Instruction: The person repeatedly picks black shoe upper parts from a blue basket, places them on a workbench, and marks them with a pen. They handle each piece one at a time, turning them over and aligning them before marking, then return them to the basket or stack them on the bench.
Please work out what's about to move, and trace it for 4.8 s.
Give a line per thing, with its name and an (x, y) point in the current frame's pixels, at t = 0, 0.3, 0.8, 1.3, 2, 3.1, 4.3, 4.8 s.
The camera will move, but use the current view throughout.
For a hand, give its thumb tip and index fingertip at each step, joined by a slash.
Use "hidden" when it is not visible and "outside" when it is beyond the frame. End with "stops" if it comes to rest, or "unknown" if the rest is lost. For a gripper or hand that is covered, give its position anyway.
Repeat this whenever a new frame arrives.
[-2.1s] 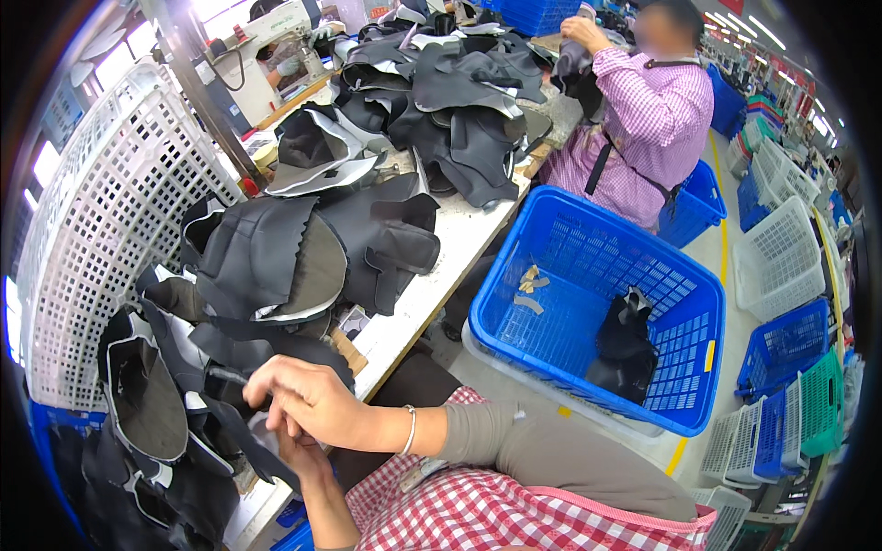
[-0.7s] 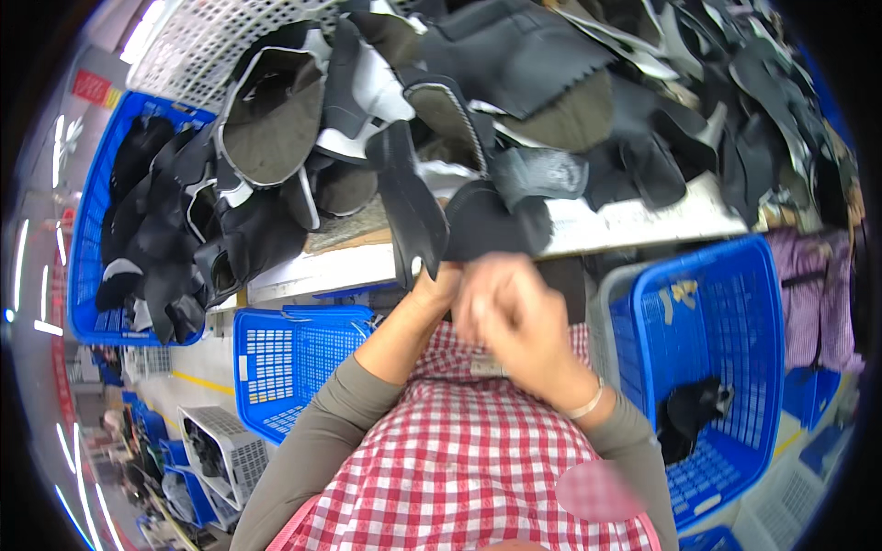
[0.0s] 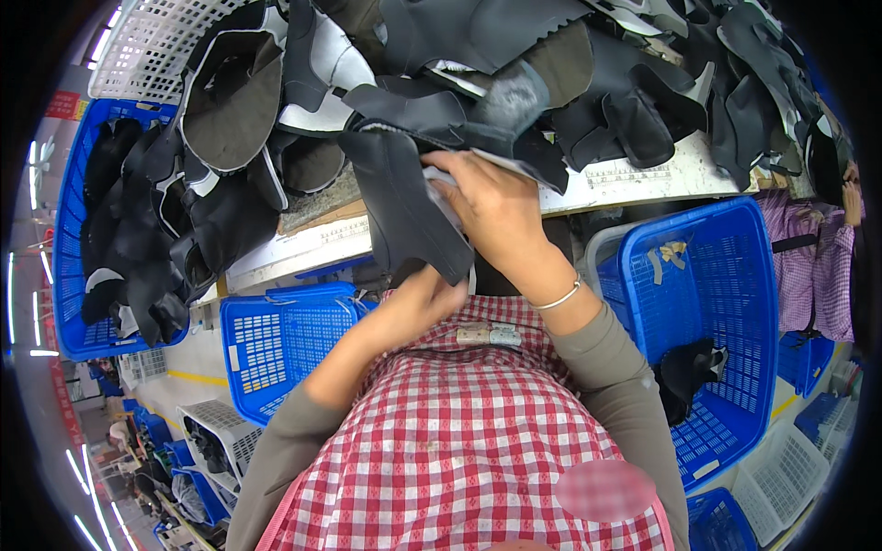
black shoe upper with grey lining: (434, 163) (396, 181) (414, 184) (404, 230) (400, 228) (362, 215) (381, 207) (338, 171)
left hand: (459, 276)/(464, 252) (338, 260)/(320, 209) (374, 268)/(381, 248) (384, 320)/(389, 295) (404, 322)/(400, 290) (366, 306)/(368, 277) (369, 318)/(365, 287) (324, 231)/(321, 214)
right hand: (437, 186)/(429, 151) (419, 195)/(410, 179) (439, 219)/(430, 205) (453, 276)/(437, 263) (452, 284)/(440, 271) (442, 274)/(402, 249) (445, 307)/(420, 282) (382, 214)/(379, 204)

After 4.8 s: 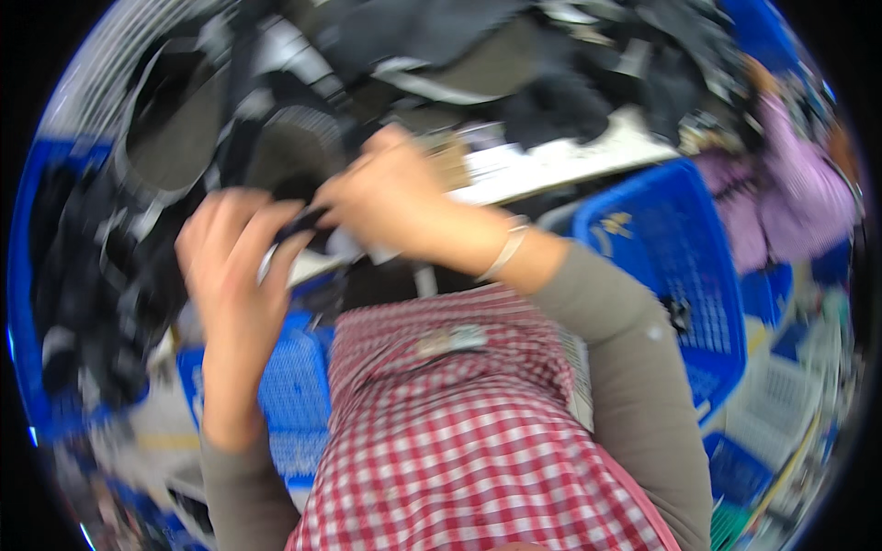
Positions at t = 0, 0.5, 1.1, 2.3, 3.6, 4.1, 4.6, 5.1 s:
black shoe upper with grey lining: (292, 179) (288, 158) (321, 91) (301, 138) (381, 288) (377, 278) (391, 284) (391, 294)
left hand: (286, 243)/(282, 223) (121, 267)/(172, 300) (312, 196)/(321, 161) (294, 191)/(314, 173) (376, 343)/(369, 318) (378, 323)/(382, 302) (385, 331)/(396, 322) (398, 336)/(407, 315)
right hand: (339, 222)/(335, 211) (353, 158)/(351, 145) (378, 111)/(359, 118) (359, 146)/(349, 142) (420, 338)/(414, 331) (408, 347)/(410, 342) (420, 342)/(418, 338) (418, 325)/(433, 321)

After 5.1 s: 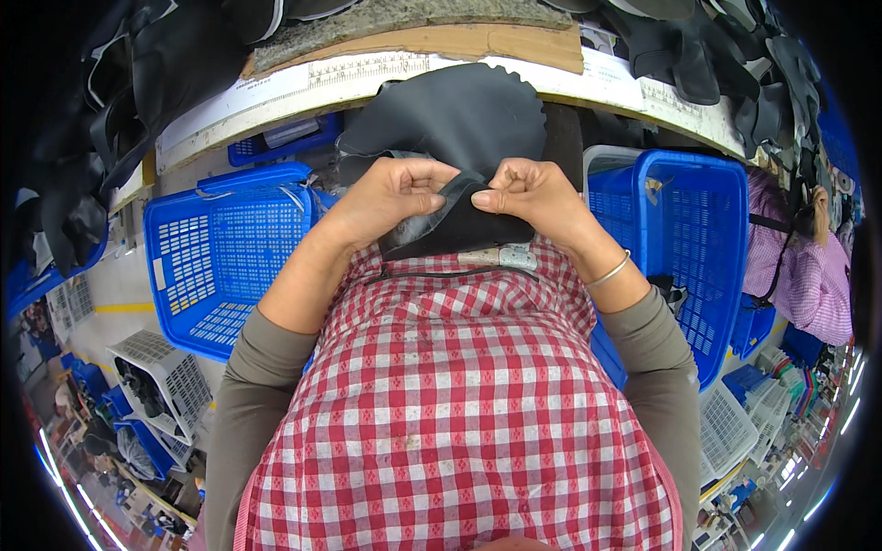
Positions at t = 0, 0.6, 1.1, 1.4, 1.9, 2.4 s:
black shoe upper with grey lining: (452, 152) (450, 154) (453, 151) (454, 149) (491, 198) (501, 195)
left hand: (445, 204)/(461, 182) (442, 210)/(459, 185) (454, 202)/(461, 188) (455, 190)/(458, 177) (446, 163)/(461, 156) (482, 176)/(495, 165)
right hand: (475, 197)/(494, 198) (473, 197)/(490, 204) (466, 201)/(490, 201) (475, 197)/(486, 159) (521, 239)/(541, 230) (508, 220)/(511, 208)

